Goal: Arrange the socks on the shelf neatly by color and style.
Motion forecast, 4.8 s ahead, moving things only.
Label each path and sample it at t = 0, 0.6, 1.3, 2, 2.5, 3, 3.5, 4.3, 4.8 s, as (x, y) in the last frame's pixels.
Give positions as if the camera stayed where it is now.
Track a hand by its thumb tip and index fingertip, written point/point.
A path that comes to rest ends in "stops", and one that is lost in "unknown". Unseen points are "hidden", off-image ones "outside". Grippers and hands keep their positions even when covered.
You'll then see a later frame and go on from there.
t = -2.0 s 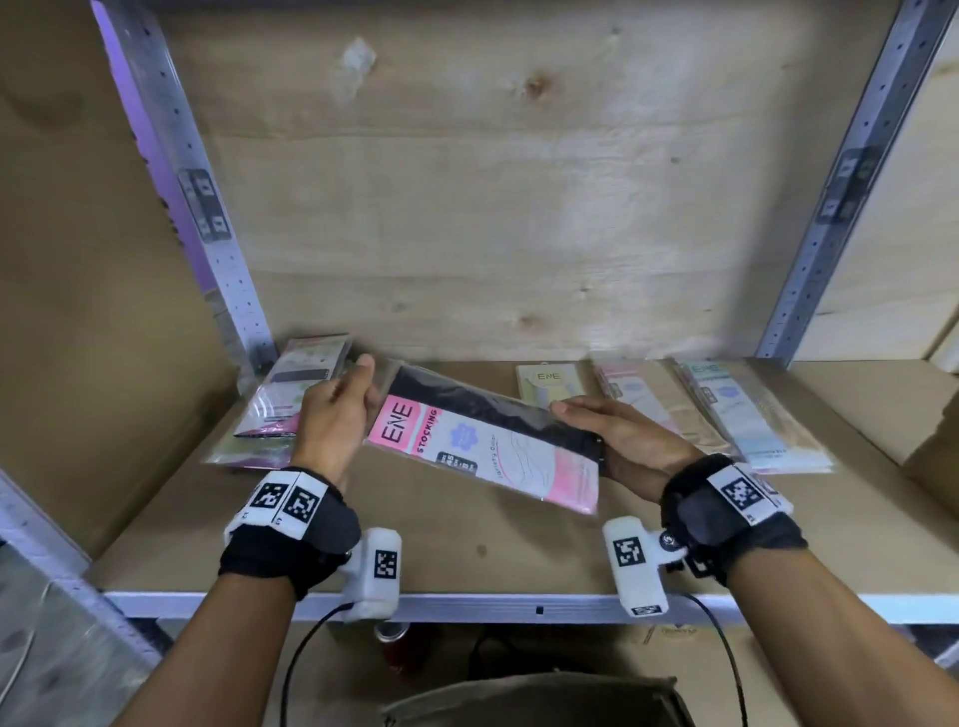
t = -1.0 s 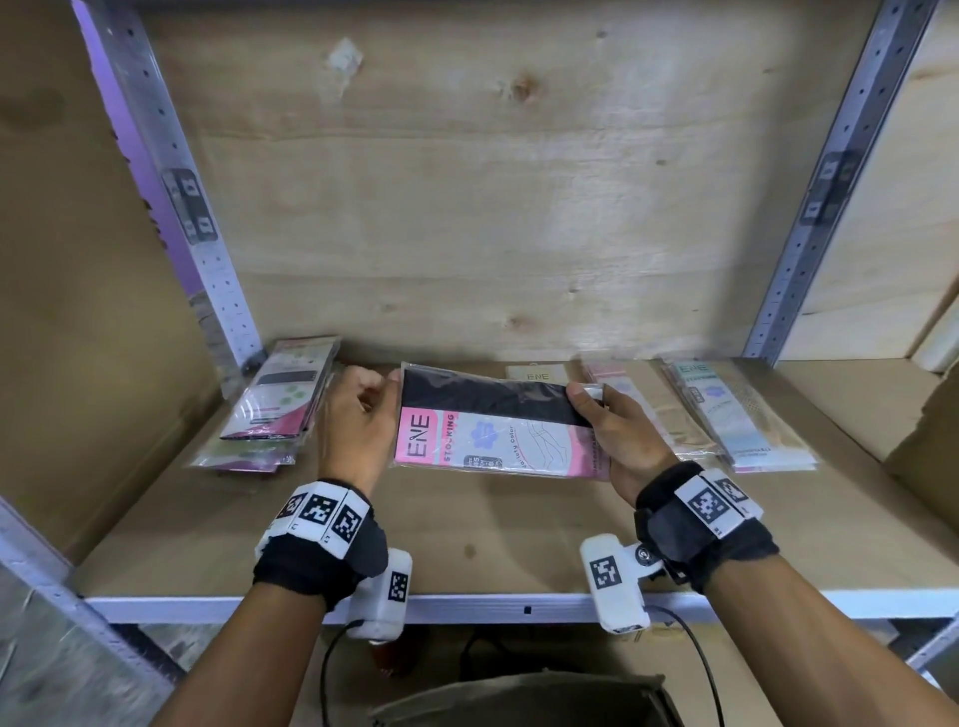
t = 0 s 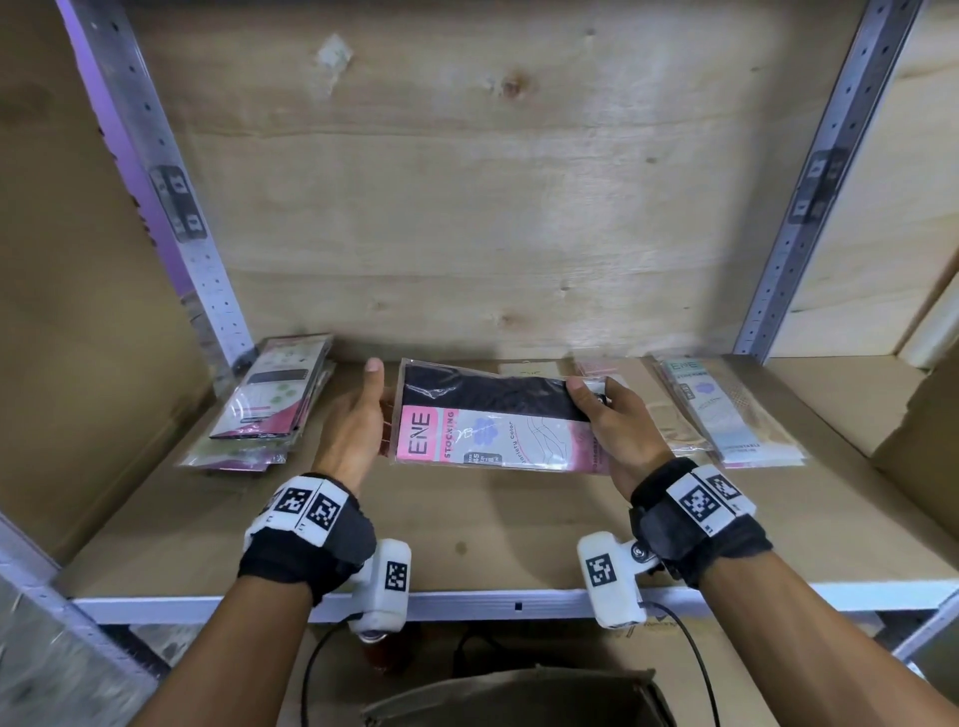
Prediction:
black stockings pack with pink label: (501, 418) (499, 398) (495, 388) (496, 400) (510, 422) (447, 406) (434, 413) (408, 436) (408, 436)
black stockings pack with pink label: (274, 385) (274, 385) (274, 385) (274, 385) (274, 385) (274, 385) (274, 385) (274, 385) (228, 396)
left hand: (370, 357)/(405, 401) (332, 366)/(401, 387) (457, 388)/(483, 404) (455, 384)/(469, 411) (503, 450)/(498, 446) (427, 443)/(424, 433) (419, 450)/(411, 442) (316, 377)/(321, 372) (181, 416)/(184, 413)
right hand: (569, 376)/(565, 391) (572, 382)/(562, 395) (533, 387)/(518, 424) (530, 389)/(519, 432) (534, 396)/(540, 427) (460, 432)/(485, 417) (450, 443)/(475, 434) (412, 372)/(411, 378) (262, 419)/(289, 414)

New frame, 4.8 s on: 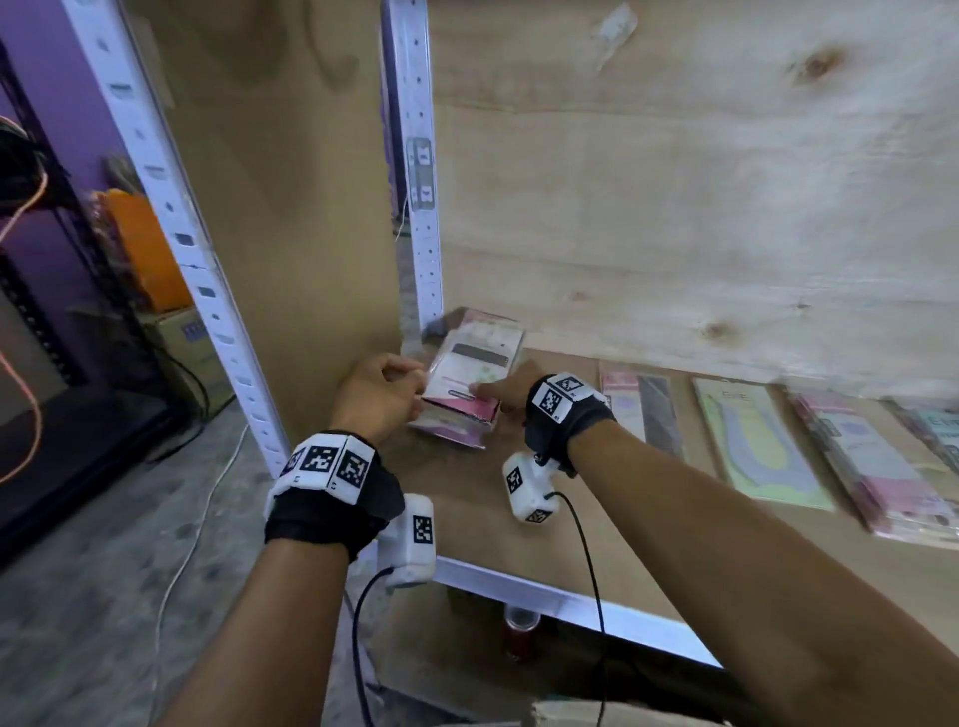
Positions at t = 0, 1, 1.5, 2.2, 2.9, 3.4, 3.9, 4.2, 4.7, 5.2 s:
black stockings pack with pink label: (472, 367) (752, 403) (783, 479) (795, 476) (792, 475) (775, 462) (803, 407) (785, 402) (746, 402) (727, 426)
left hand: (418, 377)/(423, 375) (682, 336)/(669, 325) (660, 389)/(664, 407) (680, 355)/(675, 403) (675, 350)/(657, 420) (630, 333)/(667, 385) (808, 413)/(798, 453) (770, 426)/(753, 412) (693, 389)/(678, 421) (674, 404)/(668, 438)
right hand: (470, 391)/(490, 391) (757, 387)/(751, 406) (774, 411)/(776, 458) (772, 405)/(780, 456) (772, 406)/(778, 450) (786, 404)/(773, 442) (812, 392)/(788, 397) (806, 388)/(795, 400) (803, 390)/(751, 429) (773, 400)/(724, 435)

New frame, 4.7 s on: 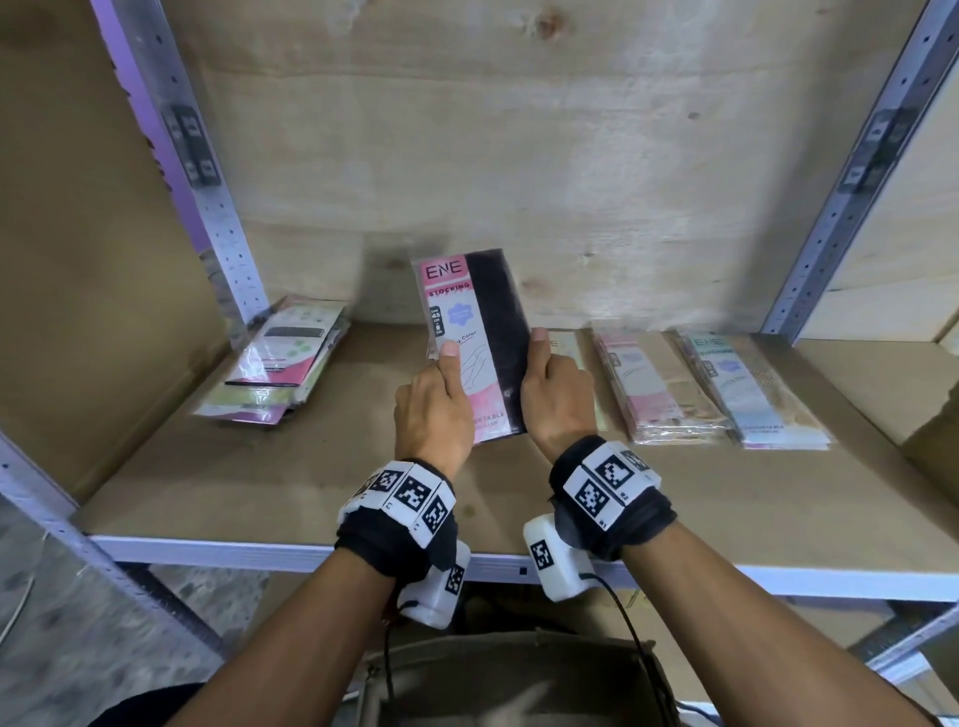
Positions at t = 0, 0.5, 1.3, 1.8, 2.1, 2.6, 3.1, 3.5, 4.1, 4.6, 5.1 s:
black stockings pack with pink label: (477, 345) (471, 369) (480, 352) (454, 369) (453, 375) (438, 380) stops
black stockings pack with pink label: (288, 342) (288, 342) (288, 342) (288, 342) (288, 342) (288, 342) (238, 345) (268, 327) (426, 402) (450, 444) (472, 306)
left hand: (447, 339)/(460, 373) (446, 356)/(456, 389) (466, 373)/(458, 356) (444, 394)/(432, 385) (442, 398)/(428, 387) (307, 316)/(312, 308) (209, 362)/(215, 359) (254, 313)/(255, 323) (393, 364)/(412, 357) (396, 344)/(396, 348) (411, 345)/(409, 343)
right hand: (541, 328)/(520, 370) (520, 341)/(503, 379) (515, 353)/(510, 372) (473, 394)/(493, 386) (471, 398)/(492, 393) (397, 335)/(394, 342) (272, 385)/(306, 376) (346, 348)/(349, 329) (472, 390)/(482, 389) (502, 406)/(502, 382) (510, 358)/(508, 380)

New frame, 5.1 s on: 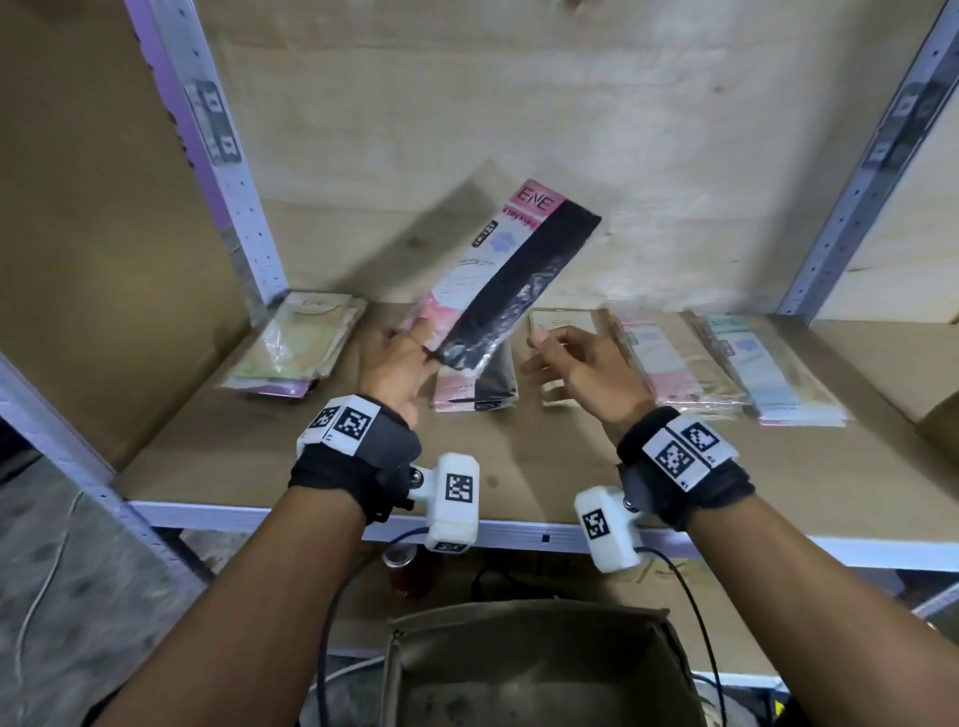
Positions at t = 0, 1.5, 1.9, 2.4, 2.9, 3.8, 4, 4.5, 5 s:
black stockings pack with pink label: (502, 277) (536, 387) (530, 376) (534, 382) (519, 357) (516, 346) (513, 347) (516, 328) (519, 333)
left hand: (436, 318)/(434, 318) (412, 298)/(422, 364) (420, 303)/(451, 336) (416, 300)/(419, 360) (342, 279)/(409, 305) (479, 319)/(483, 380) (479, 318)/(508, 354) (490, 302)/(491, 366) (479, 301)/(499, 353)
right hand: (535, 332)/(532, 354) (593, 343)/(594, 348) (586, 343)/(586, 350) (593, 337)/(594, 343) (598, 341)/(589, 346) (557, 335)/(552, 363) (569, 329)/(551, 359) (570, 305)/(549, 338) (563, 312)/(548, 348)

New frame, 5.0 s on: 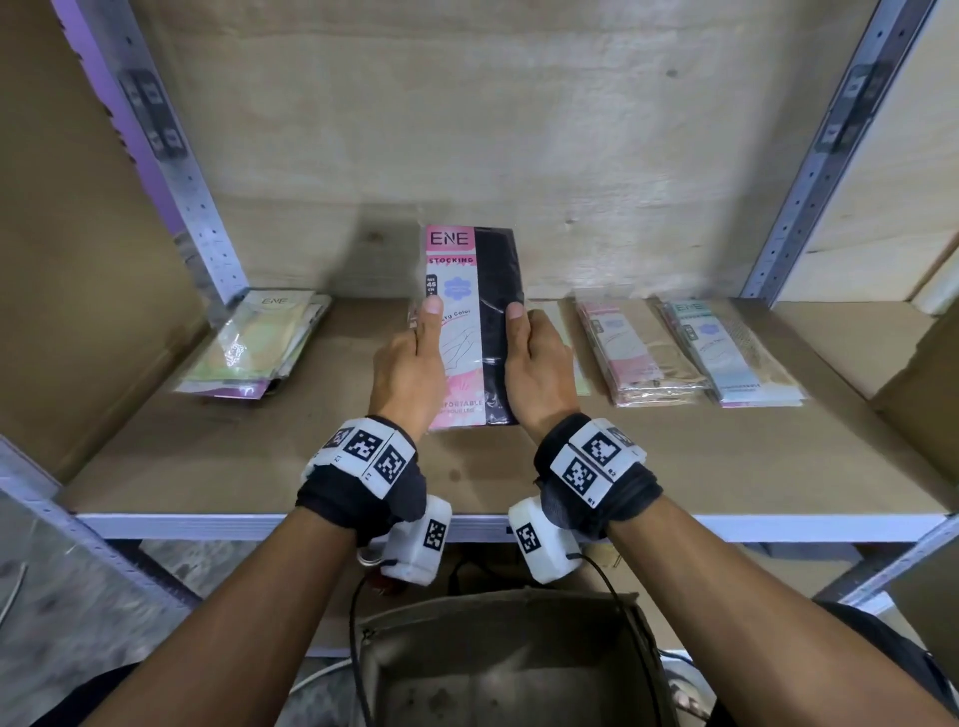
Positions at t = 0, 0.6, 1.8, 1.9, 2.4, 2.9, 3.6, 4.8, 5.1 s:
black stockings pack with pink label: (474, 325) (436, 323) (444, 347) stops
green pack of beige liner socks: (255, 337) (255, 337) (255, 337) (255, 337) (254, 345) (373, 353) (474, 369) (531, 294) (558, 329)
beige stockings pack with purple label: (235, 390) (235, 390) (235, 390) (235, 390) (235, 390) (293, 394) (275, 393) stops
left hand: (431, 294)/(458, 346) (429, 354)/(416, 346) (213, 316)/(218, 312) (195, 327)/(199, 325) (197, 339)/(199, 338) (288, 306)/(253, 300) (390, 269)/(382, 333) (474, 275)/(487, 309) (466, 308)/(474, 315)
right hand: (517, 303)/(506, 339) (458, 336)/(466, 348) (294, 317)/(323, 327) (258, 332)/(310, 346) (287, 365)/(308, 361) (422, 339)/(418, 344) (514, 337)/(516, 360) (577, 285)/(566, 304) (585, 312)/(592, 328)

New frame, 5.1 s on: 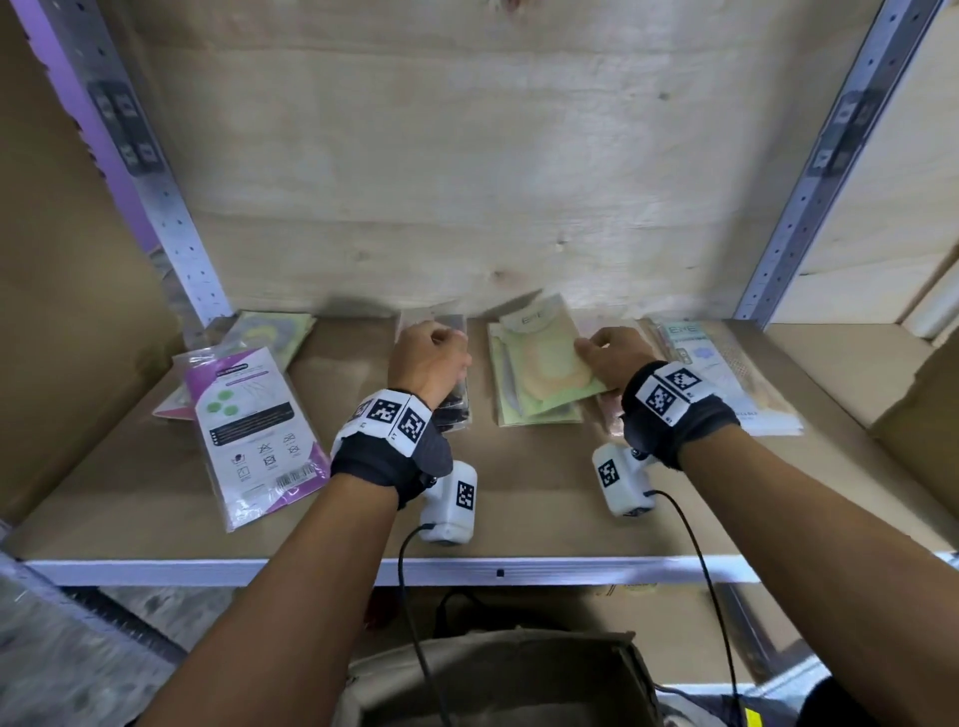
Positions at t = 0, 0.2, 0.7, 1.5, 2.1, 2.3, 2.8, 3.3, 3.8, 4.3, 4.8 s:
green pack of beige liner socks: (550, 354) (535, 364) (518, 367) (521, 354) stops
beige stockings pack with purple label: (255, 432) (255, 432) (255, 432) (255, 432) (226, 421) (214, 368) (388, 384) (457, 417) (472, 437) (458, 428) (465, 422)
left hand: (454, 333)/(463, 340) (442, 332)/(456, 336) (413, 328)/(429, 336) (218, 350)/(227, 357) (235, 412)/(241, 431) (237, 320)/(254, 359) (374, 349)/(382, 341) (359, 313)/(372, 338) (361, 321)/(361, 373) (353, 300)/(367, 347) (345, 293)/(378, 332)
right hand: (578, 336)/(584, 352) (557, 352)/(580, 356) (504, 395)/(535, 369) (393, 351)/(394, 352) (286, 423)/(292, 414) (294, 387)/(280, 364) (448, 380)/(460, 372) (509, 412)/(507, 403) (526, 420)/(522, 410) stops

